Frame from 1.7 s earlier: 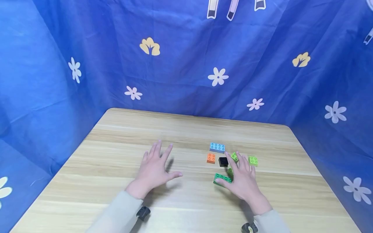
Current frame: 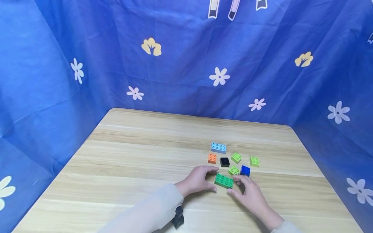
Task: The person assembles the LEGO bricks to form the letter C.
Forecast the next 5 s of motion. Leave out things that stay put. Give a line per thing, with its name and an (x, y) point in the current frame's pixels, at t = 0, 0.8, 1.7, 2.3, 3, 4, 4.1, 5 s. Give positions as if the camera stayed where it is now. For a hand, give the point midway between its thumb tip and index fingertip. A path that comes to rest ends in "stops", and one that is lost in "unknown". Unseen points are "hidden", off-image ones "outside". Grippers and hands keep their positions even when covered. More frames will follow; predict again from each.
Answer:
long dark green brick: (224, 181) (224, 181) (204, 175) (193, 173) stops
left hand: (209, 180) (209, 180) (188, 175) (176, 174) unknown
right hand: (220, 184) (220, 184) (201, 177) (188, 175) (187, 175) (216, 168) (221, 167) (238, 171)

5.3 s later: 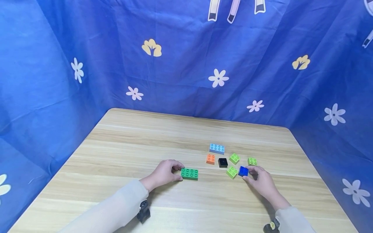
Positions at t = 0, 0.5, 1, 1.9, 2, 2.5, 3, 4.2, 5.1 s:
dark blue square brick: (244, 172) (244, 166) (224, 164) (189, 170) (187, 170) (182, 170) stops
right hand: (237, 173) (236, 168) (216, 167) (180, 171) (178, 172) (173, 172) (172, 172) (173, 172) (202, 164)

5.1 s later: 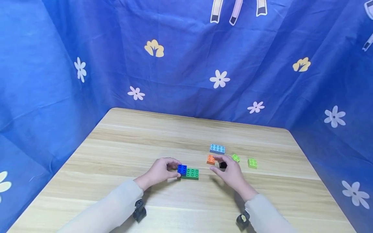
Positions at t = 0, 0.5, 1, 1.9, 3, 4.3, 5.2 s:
lime green square brick: (232, 173) (232, 173) (232, 172) (210, 169) (200, 171) stops
right hand: (202, 163) (217, 168) (222, 173) (200, 171) (189, 173) (214, 161) (213, 164)

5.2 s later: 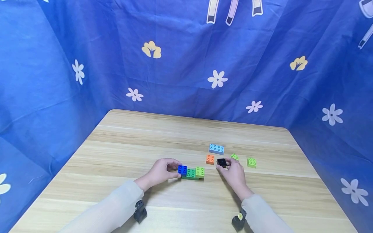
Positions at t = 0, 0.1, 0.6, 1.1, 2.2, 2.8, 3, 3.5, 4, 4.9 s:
black square brick: (221, 162) (221, 162) (220, 158) (202, 160) (183, 166) stops
right hand: (212, 164) (212, 164) (211, 160) (193, 162) (173, 169) (173, 169) (174, 170) (173, 170) (173, 170) (182, 163)

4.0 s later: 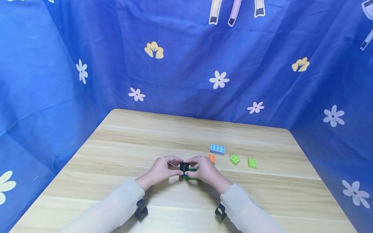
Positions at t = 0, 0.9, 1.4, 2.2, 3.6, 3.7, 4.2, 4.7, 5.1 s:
orange square brick: (212, 159) (212, 159) (212, 159) (209, 158) (185, 163) stops
right hand: (174, 169) (184, 163) (200, 158) (200, 158) (176, 165) stops

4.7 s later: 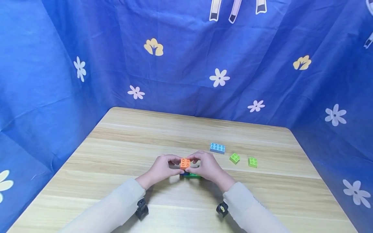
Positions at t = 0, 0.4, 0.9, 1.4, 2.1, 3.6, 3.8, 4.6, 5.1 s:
lime green square brick: (234, 158) (234, 158) (234, 158) (235, 158) (235, 157) (197, 154) (192, 157) (186, 160) (186, 160)
right hand: (176, 166) (176, 166) (179, 162) (209, 151) (226, 156) (187, 155) (181, 157) (175, 161) (175, 162)

